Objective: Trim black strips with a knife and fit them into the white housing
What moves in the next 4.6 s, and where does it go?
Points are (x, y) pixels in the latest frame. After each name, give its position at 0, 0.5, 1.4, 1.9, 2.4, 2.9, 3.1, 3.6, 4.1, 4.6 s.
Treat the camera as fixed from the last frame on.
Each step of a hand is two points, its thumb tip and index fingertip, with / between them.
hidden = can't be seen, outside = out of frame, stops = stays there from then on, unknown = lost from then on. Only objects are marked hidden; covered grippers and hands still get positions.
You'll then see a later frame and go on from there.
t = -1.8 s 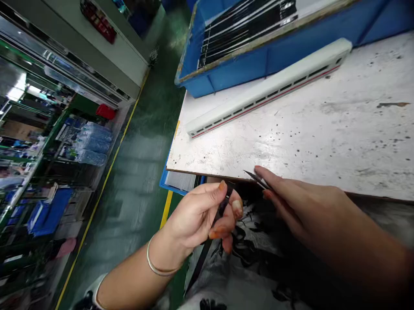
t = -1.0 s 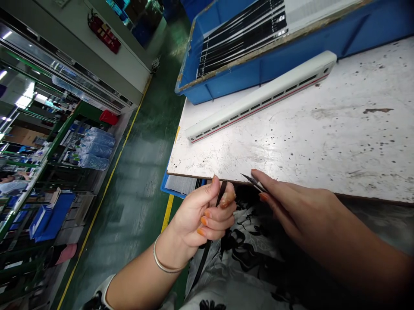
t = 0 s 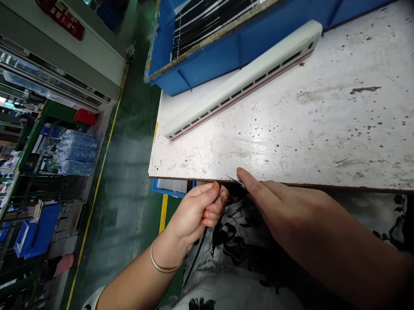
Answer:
black plastic strip: (202, 236) (204, 228) (206, 219) (206, 218) (207, 220) (206, 221) (206, 220) (206, 221) (206, 222) (200, 237)
craft knife: (241, 184) (233, 184) (230, 184) (229, 183) (230, 184) (232, 184) (232, 184) (230, 184) (229, 185) (232, 183)
left hand: (222, 182)/(222, 201) (223, 179)/(221, 199) (223, 180)/(216, 203) (224, 181)/(218, 202) (223, 181)/(219, 201) (222, 179)/(220, 200) (224, 180)/(220, 202) (223, 181)/(218, 203) (223, 181)/(219, 202) (214, 186)/(213, 210)
right hand: (278, 207)/(241, 174) (274, 208)/(237, 174) (244, 207)/(227, 173) (262, 202)/(233, 175) (259, 202)/(232, 174) (269, 210)/(235, 175) (267, 207)/(234, 174) (264, 207)/(232, 176) (261, 204)/(230, 174) (273, 208)/(233, 174)

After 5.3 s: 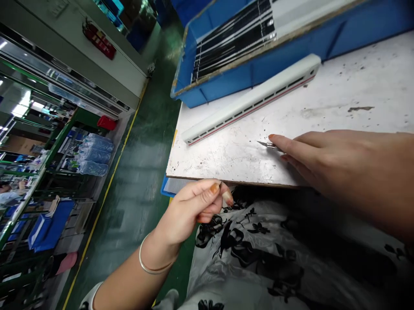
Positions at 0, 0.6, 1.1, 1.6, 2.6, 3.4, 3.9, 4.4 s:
black plastic strip: (208, 211) (229, 129) hidden (181, 135) (190, 206) (198, 208) (198, 210) (210, 210)
craft knife: (268, 164) (321, 122) (367, 136) (307, 120) hidden hidden hidden hidden
left hand: (221, 182)/(229, 202) (235, 139)/(261, 131) unknown

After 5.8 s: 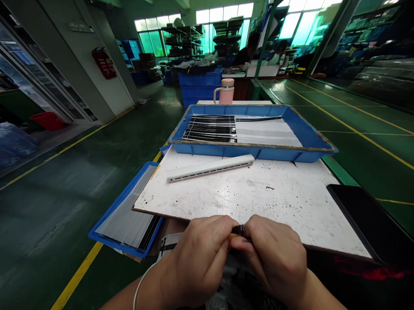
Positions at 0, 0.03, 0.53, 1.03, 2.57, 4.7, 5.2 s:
black plastic strip: (201, 239) (201, 238) (231, 232) (199, 262) (189, 253) (192, 177) (193, 176)
white train-car housing with red stripe: (211, 169) (211, 169) (211, 169) (211, 169) (211, 169) (190, 176) (191, 174)
left hand: (233, 238)/(238, 251) (233, 237)/(236, 252) (237, 233)/(237, 256) (214, 206)/(224, 226) (196, 190)/(200, 204) (174, 173)/(181, 172) (175, 178)/(177, 173)
right hand: (236, 237)/(243, 251) (235, 238)/(244, 252) (239, 251)/(246, 258) (251, 208)/(266, 212) (277, 199)/(259, 177) (204, 175)/(215, 175) (204, 172)/(215, 172)

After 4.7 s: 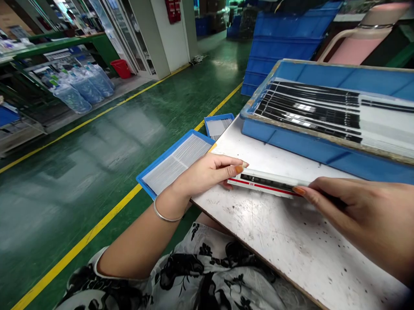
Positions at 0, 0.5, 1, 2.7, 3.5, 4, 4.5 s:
black plastic strip: (270, 183) (275, 184) outside hidden hidden hidden outside
white train-car housing with red stripe: (272, 183) (276, 183) (396, 176) hidden outside outside outside
left hand: (247, 169)/(251, 168) (245, 176)/(245, 167) (281, 162)/(264, 146) unknown
right hand: (301, 193)/(309, 193) (304, 189)/(318, 192) (347, 198)/(319, 211) unknown

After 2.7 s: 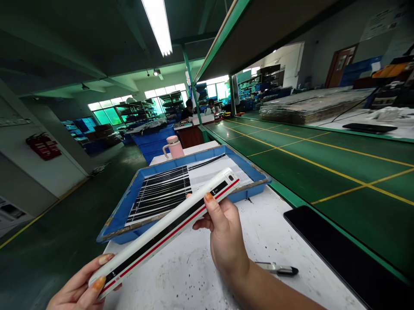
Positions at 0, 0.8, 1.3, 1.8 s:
black plastic strip: (163, 234) (178, 215) (174, 219) (170, 225)
white train-car housing with red stripe: (164, 234) (179, 214) (174, 219) (169, 225)
right hand: (207, 193)/(197, 192) (205, 192)/(205, 192) (217, 189)/(210, 177) (215, 192)/(208, 184)

